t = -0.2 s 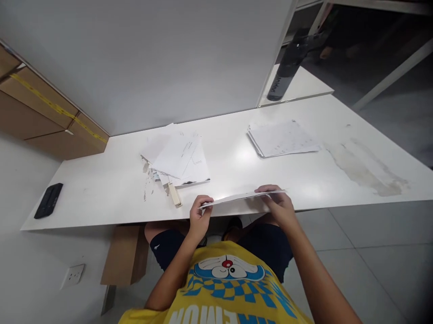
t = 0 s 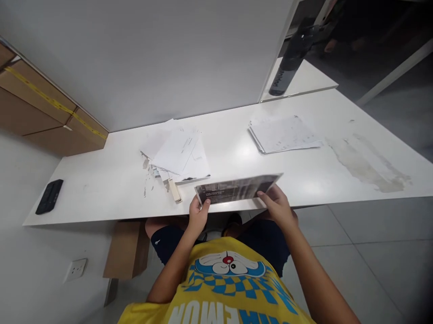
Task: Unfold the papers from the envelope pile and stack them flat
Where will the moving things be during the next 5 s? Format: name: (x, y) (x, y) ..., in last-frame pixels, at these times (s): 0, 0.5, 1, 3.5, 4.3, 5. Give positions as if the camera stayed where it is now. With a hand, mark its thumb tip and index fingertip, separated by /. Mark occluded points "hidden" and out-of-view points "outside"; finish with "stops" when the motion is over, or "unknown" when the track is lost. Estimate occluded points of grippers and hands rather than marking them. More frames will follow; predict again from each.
paper sheets with dark printed cover: (237, 190) (210, 219) (213, 212) (281, 138) stops
white paper sheets with faint writing: (176, 149) (176, 149) (176, 149) (207, 171) (250, 195) (247, 204)
left hand: (209, 201)/(209, 197) (180, 223)/(184, 227) (172, 219)/(174, 215) (209, 200)/(217, 184) (166, 164)/(169, 158) (226, 226)/(240, 212)
right hand: (259, 194)/(258, 191) (235, 215)/(234, 215) (235, 206)/(231, 203) (270, 191)/(273, 179) (264, 201)/(264, 194) (256, 208)/(259, 200)

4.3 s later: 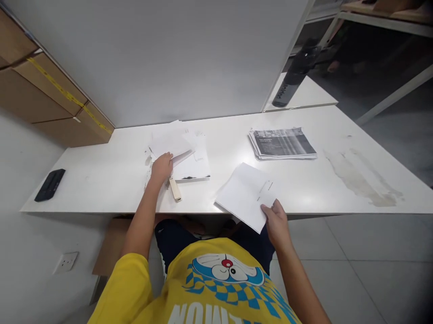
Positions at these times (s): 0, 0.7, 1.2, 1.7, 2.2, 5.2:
white paper sheets with faint writing: (248, 195) (244, 202) (247, 194) (233, 190) (223, 202) (287, 136)
left hand: (168, 160)/(171, 155) (222, 224)/(237, 211) (218, 198)/(221, 190) (204, 194)/(205, 189) (196, 209)/(195, 204) (175, 180)/(177, 174)
right hand: (260, 203)/(261, 196) (253, 209)/(256, 202) (255, 204)/(255, 197) (254, 191)/(255, 188) (251, 201)/(248, 199) (211, 145)/(215, 141)

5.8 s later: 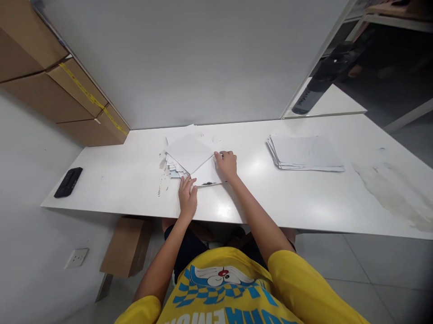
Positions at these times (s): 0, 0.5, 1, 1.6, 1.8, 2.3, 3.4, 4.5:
blank off-white paper sheets: (189, 153) (188, 153) (245, 133) (243, 191) (242, 187) (257, 190) (251, 201) (230, 216)
left hand: (195, 185)/(197, 179) (196, 186)/(198, 180) (192, 191)/(188, 179) (227, 193)/(214, 177) (227, 194)/(213, 177) (239, 197)/(210, 177) (218, 205)/(217, 208) (192, 215)/(192, 207)
right hand: (217, 152)/(218, 154) (207, 151)/(212, 148) (272, 148)/(271, 148) (272, 188)/(251, 186) (267, 189)/(252, 177) (273, 193)/(268, 179) (282, 204)/(274, 198) (259, 214)/(250, 208)

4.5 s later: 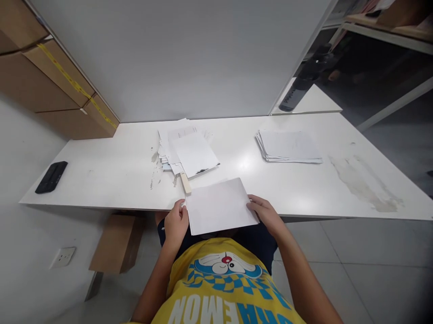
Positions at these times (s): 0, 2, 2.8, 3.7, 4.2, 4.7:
blank off-white paper sheets: (221, 206) (289, 143) stops
white paper sheets with black edge mark: (196, 154) (196, 154) (191, 139) (216, 137) (239, 181) (250, 182)
left hand: (184, 206)/(184, 199) (199, 181)/(195, 166) (198, 157)/(190, 144) (201, 164)/(200, 156) (221, 194)/(221, 187) (220, 194)/(224, 189)
right hand: (247, 202)/(239, 197) (334, 151)/(334, 143) (322, 164)/(322, 159) (322, 171)/(319, 164) (260, 184)/(271, 164) (269, 183)/(273, 177)

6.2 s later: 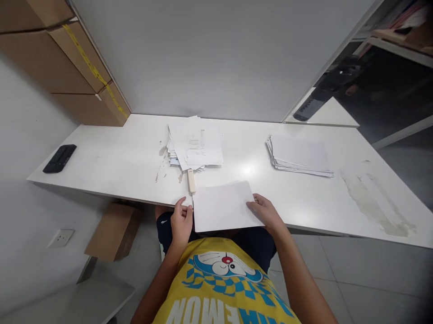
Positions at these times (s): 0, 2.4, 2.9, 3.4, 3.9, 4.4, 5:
white paper sheets with black edge mark: (225, 206) (309, 156) stops
paper sheets with printed table: (202, 144) (202, 144) (208, 140) (195, 141) (200, 154) (263, 200) (270, 195)
left hand: (189, 205)/(185, 198) (194, 197)/(198, 185) (196, 198)/(199, 187) (197, 200)/(200, 190) (196, 202)/(200, 193) (232, 196)/(226, 184) (227, 199)/(229, 195)
right hand: (247, 203)/(247, 201) (257, 140)/(263, 134) (223, 158)/(217, 157) (196, 163)/(194, 149) (234, 158)/(228, 151) (278, 204)/(284, 202) (276, 203)/(274, 199)

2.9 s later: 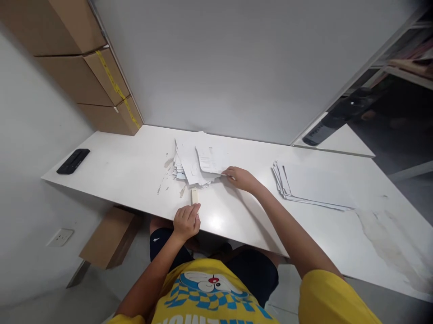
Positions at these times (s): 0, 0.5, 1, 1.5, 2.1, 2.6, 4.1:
paper sheets with printed table: (213, 158) (202, 157) (207, 171) (261, 229) (266, 223) (255, 221) (262, 221)
left hand: (196, 214)/(200, 204) (197, 216)/(201, 206) (196, 218)/(201, 209) (233, 218)/(228, 204) (227, 221)/(230, 215) (222, 215)/(216, 225) unknown
right hand: (228, 175)/(221, 174) (200, 177)/(199, 163) (238, 178)/(233, 169) (282, 234)/(288, 232) (279, 232)/(278, 225) (281, 231)/(277, 224) (285, 233)/(286, 229)

